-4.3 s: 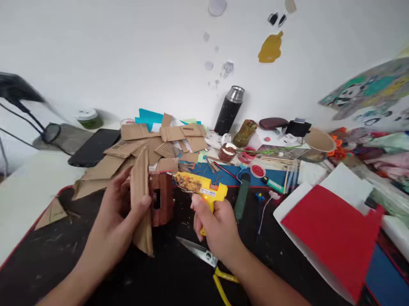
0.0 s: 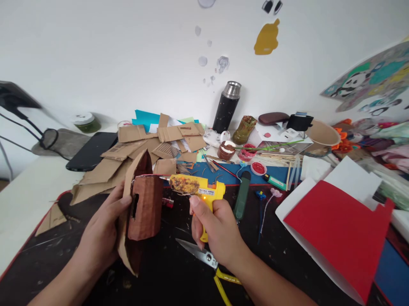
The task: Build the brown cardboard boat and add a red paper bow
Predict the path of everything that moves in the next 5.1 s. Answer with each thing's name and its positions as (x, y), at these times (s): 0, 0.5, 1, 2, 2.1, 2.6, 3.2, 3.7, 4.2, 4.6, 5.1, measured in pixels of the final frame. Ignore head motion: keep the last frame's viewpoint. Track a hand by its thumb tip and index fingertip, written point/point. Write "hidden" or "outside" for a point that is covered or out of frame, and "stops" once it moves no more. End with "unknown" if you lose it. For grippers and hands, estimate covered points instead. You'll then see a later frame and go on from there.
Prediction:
brown cardboard boat: (140, 210) (139, 211) (138, 212) (137, 214) (137, 214) (137, 215) (134, 217) (133, 217) (132, 219) stops
left hand: (141, 194)/(139, 173) (143, 194)/(141, 175) (143, 195)/(144, 178) (141, 195)/(143, 177) (140, 196)/(143, 177) (136, 196)/(141, 180) (133, 197)/(142, 184) (134, 198)/(140, 187) (133, 197)/(143, 190) (132, 196)/(142, 190) (128, 195)/(143, 191)

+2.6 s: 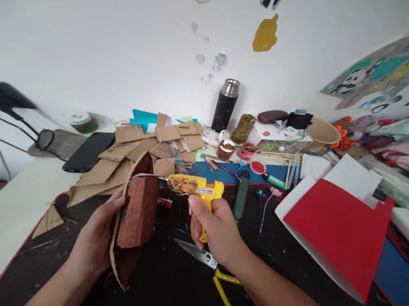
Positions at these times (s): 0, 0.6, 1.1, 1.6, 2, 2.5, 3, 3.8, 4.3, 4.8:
brown cardboard boat: (134, 216) (132, 218) (131, 219) (130, 220) (129, 221) (127, 221) (126, 222) (124, 217) (145, 219) (153, 228)
yellow hot glue gun: (199, 189) (198, 189) (198, 189) (198, 189) (198, 189) (197, 189) (197, 190) (193, 190) (221, 179) (225, 176)
left hand: (133, 197)/(139, 181) (130, 198)/(140, 185) (131, 199)/(138, 187) (130, 198)/(141, 191) (129, 197)/(140, 190) (124, 197)/(141, 192) (125, 199)/(141, 191) (123, 197)/(138, 186) (148, 197)/(148, 183) (154, 202)/(153, 189)
right hand: (189, 193)/(190, 220) (189, 192)/(189, 221) (189, 194)/(188, 222) (189, 194)/(189, 223) (189, 192)/(187, 221) (187, 194)/(189, 221) (187, 192)/(189, 222) (182, 193)/(185, 219) (209, 183)/(198, 194) (215, 180)/(202, 189)

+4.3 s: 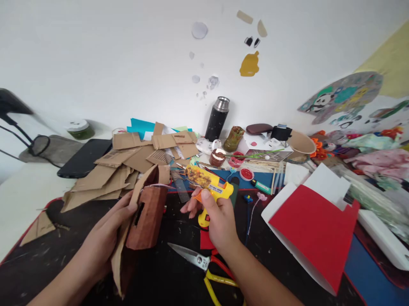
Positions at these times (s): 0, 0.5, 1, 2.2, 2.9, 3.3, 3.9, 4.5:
brown cardboard boat: (140, 223) (147, 232) (149, 235) stops
yellow hot glue gun: (212, 184) (216, 181) (199, 188) (194, 189) stops
left hand: (145, 201)/(143, 189) (150, 206)/(148, 195) (151, 207)/(153, 195) (152, 205)/(155, 194) (154, 204)/(158, 194) (154, 204)/(159, 194) (153, 205)/(156, 195) (151, 205)/(154, 195)
right hand: (202, 186)/(191, 197) (207, 184)/(195, 193) (191, 196)/(178, 200) (187, 196)/(176, 203) (185, 197)/(175, 204) stops

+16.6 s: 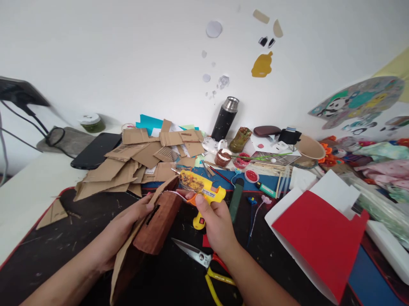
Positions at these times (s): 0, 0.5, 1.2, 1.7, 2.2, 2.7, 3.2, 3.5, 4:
brown cardboard boat: hidden (151, 232) (151, 233) (156, 212) (154, 211) (142, 203) (130, 193) (129, 189) (132, 187)
yellow hot glue gun: (203, 187) (200, 188) (199, 188) (214, 180) (214, 181) (209, 184) stops
right hand: (195, 193)/(182, 197) (193, 195)/(179, 201) (194, 195)/(179, 199) (209, 185)/(193, 186) (207, 186)/(192, 187) (205, 189)/(188, 193) (213, 182)/(192, 192) (210, 182)/(192, 194) (208, 184)/(190, 194)

